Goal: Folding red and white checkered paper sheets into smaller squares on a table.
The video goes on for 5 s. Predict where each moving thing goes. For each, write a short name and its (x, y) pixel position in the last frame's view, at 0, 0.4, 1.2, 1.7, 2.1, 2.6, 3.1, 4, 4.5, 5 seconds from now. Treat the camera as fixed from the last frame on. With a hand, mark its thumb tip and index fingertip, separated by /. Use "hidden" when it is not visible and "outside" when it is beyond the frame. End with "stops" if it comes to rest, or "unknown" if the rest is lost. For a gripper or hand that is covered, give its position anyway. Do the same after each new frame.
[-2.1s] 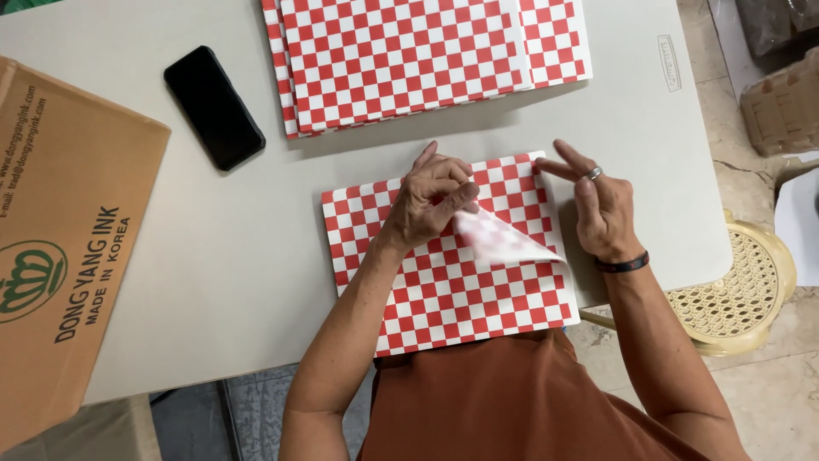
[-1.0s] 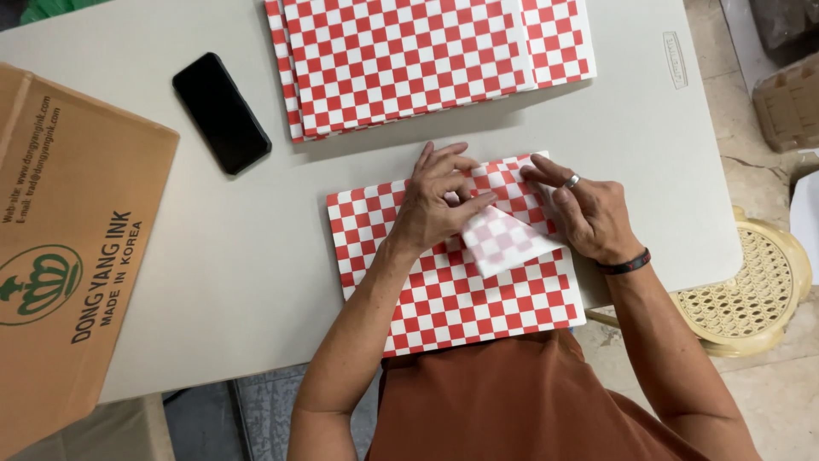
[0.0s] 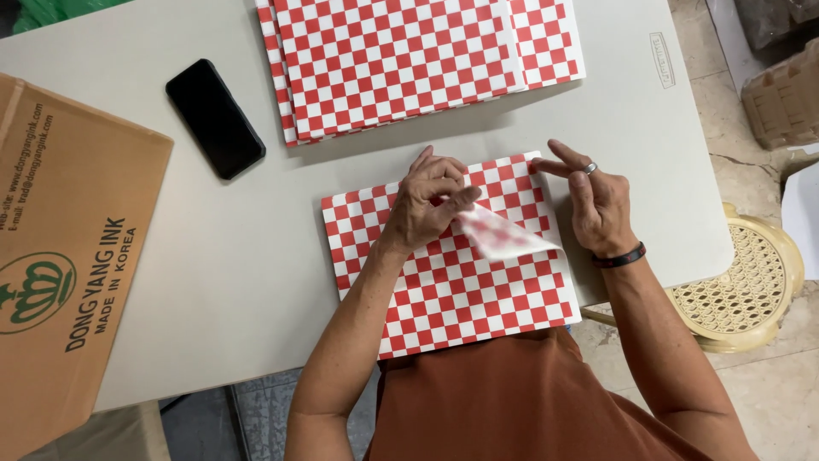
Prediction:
left hand: (481, 194)/(469, 203) (489, 199)/(469, 201) (489, 200)/(470, 181) (487, 194)/(468, 202) (477, 187)/(469, 197) (485, 197)/(468, 177) (487, 193)/(467, 203) (488, 196)/(458, 207) (485, 191)/(465, 209) (484, 200)/(473, 170)
right hand: (581, 177)/(553, 143) (551, 188)/(526, 156) (561, 191)/(533, 154) (558, 184)/(532, 153) (576, 181)/(548, 146) (569, 187)/(541, 149) (555, 184)/(531, 156) (552, 193)/(526, 162) (565, 181)/(540, 151) (581, 182)/(554, 145)

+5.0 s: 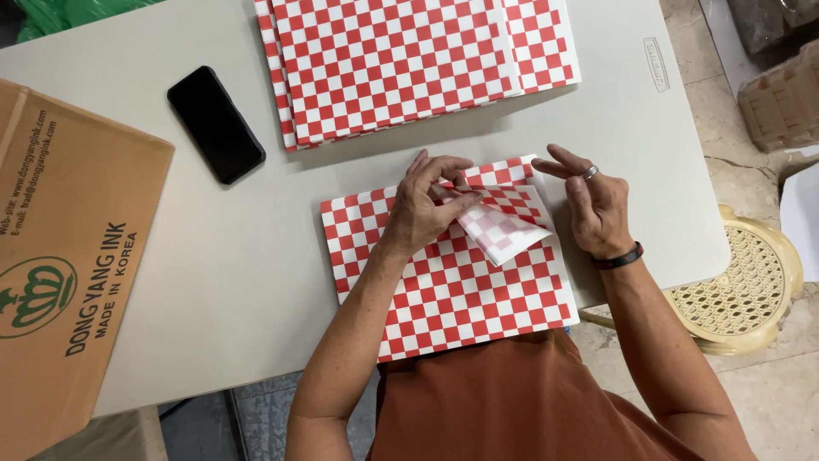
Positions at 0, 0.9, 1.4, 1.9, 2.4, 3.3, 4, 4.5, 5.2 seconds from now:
left hand: (481, 201)/(470, 172) (471, 194)/(482, 187) (473, 201)/(482, 193) (466, 181)/(473, 193) (486, 199)/(463, 201) (485, 202)/(471, 195) (484, 198)/(466, 202) stops
right hand: (576, 183)/(550, 147) (590, 187)/(573, 194) (536, 201)/(529, 192) (534, 230)/(509, 227) (547, 191)/(521, 162) (550, 192)/(523, 159) (545, 188)/(521, 159) (559, 179)/(534, 150) (563, 179)/(536, 149)

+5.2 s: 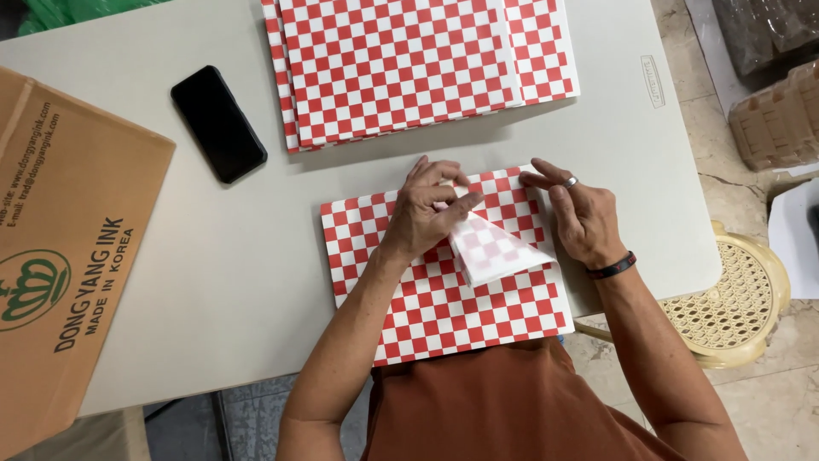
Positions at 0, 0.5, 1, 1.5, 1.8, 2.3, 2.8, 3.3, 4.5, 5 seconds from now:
left hand: (481, 200)/(464, 214) (482, 204)/(470, 178) (483, 204)/(467, 206) (483, 198)/(464, 214) (481, 200)/(466, 194) (485, 202)/(464, 211) (481, 196)/(463, 214) (482, 199)/(467, 194) (484, 198)/(464, 211) (480, 199)/(467, 199)

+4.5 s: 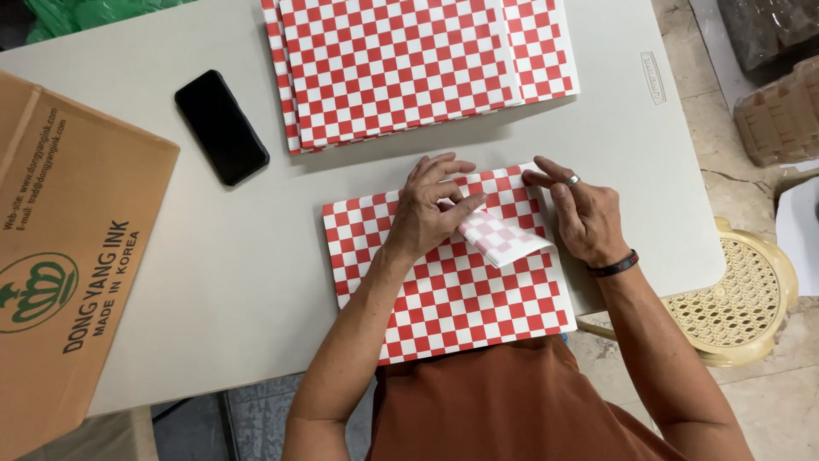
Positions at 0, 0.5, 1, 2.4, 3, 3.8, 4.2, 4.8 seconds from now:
left hand: (483, 196)/(463, 209) (478, 197)/(465, 197) (484, 195)/(467, 201) (467, 200)/(481, 185) (483, 207)/(472, 198) (486, 209)/(468, 207) (483, 205)/(468, 201) (480, 204)/(467, 184)
right hand: (563, 186)/(538, 157) (574, 190)/(548, 155) (548, 195)/(523, 164) (530, 221)/(510, 208) (549, 205)/(524, 168) (547, 197)/(524, 164) (573, 193)/(548, 155) (562, 197)/(536, 159)

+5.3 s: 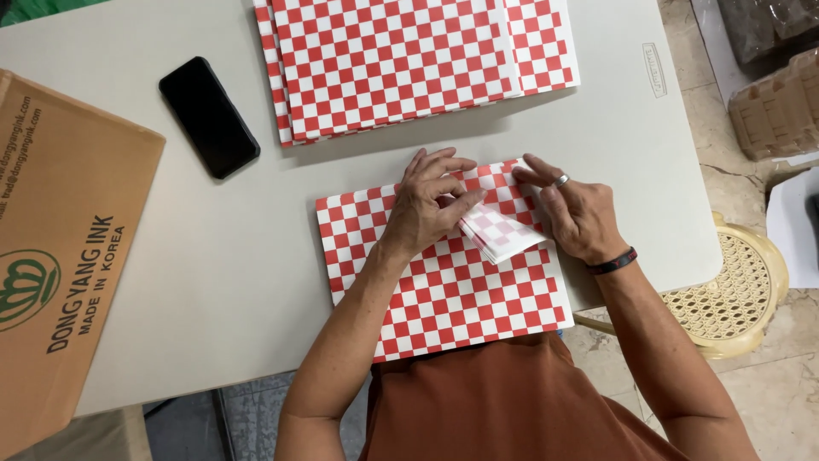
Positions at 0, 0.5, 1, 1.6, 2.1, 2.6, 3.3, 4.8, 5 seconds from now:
left hand: (484, 194)/(466, 203) (482, 194)/(463, 210) (480, 202)/(471, 175) (478, 204)/(471, 201) (486, 203)/(468, 195) (484, 197)/(461, 205) (481, 210)/(474, 176) (488, 203)/(478, 179) (482, 194)/(468, 212)
right hand: (551, 190)/(527, 155) (567, 184)/(541, 150) (577, 187)/(550, 147) (587, 180)/(558, 145) (550, 192)/(524, 159) (554, 187)/(527, 155) (545, 210)/(526, 182) (577, 194)/(546, 157) (584, 190)/(557, 155)

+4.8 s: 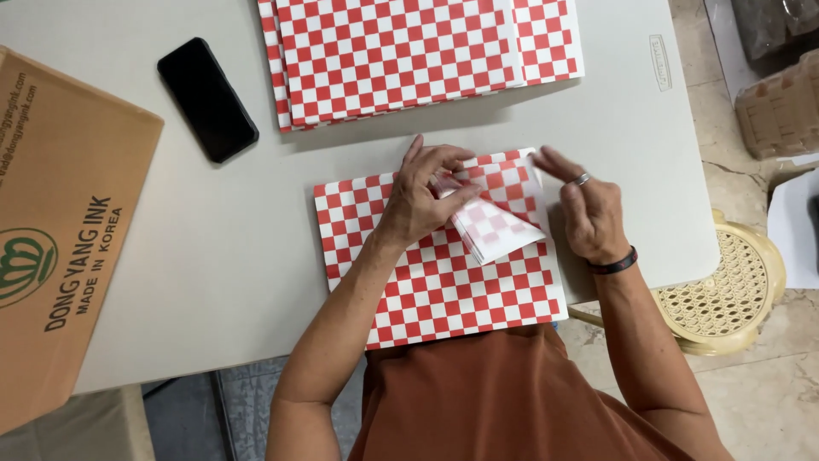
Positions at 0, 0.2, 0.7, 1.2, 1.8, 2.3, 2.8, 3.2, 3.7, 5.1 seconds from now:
left hand: (481, 192)/(472, 168) (476, 183)/(461, 201) (484, 194)/(470, 179) (486, 194)/(465, 199) (482, 196)/(466, 193) (484, 194)/(472, 174) (484, 184)/(465, 195) (477, 184)/(466, 185) (484, 182)/(465, 193) (496, 202)/(490, 193)
right hand: (569, 185)/(540, 147) (577, 181)/(551, 146) (551, 186)/(529, 149) (564, 178)/(541, 144) (575, 180)/(550, 145) (548, 186)/(523, 153) (551, 180)/(531, 147) (572, 180)/(550, 142) (549, 183)/(526, 151) (525, 189)/(532, 199)

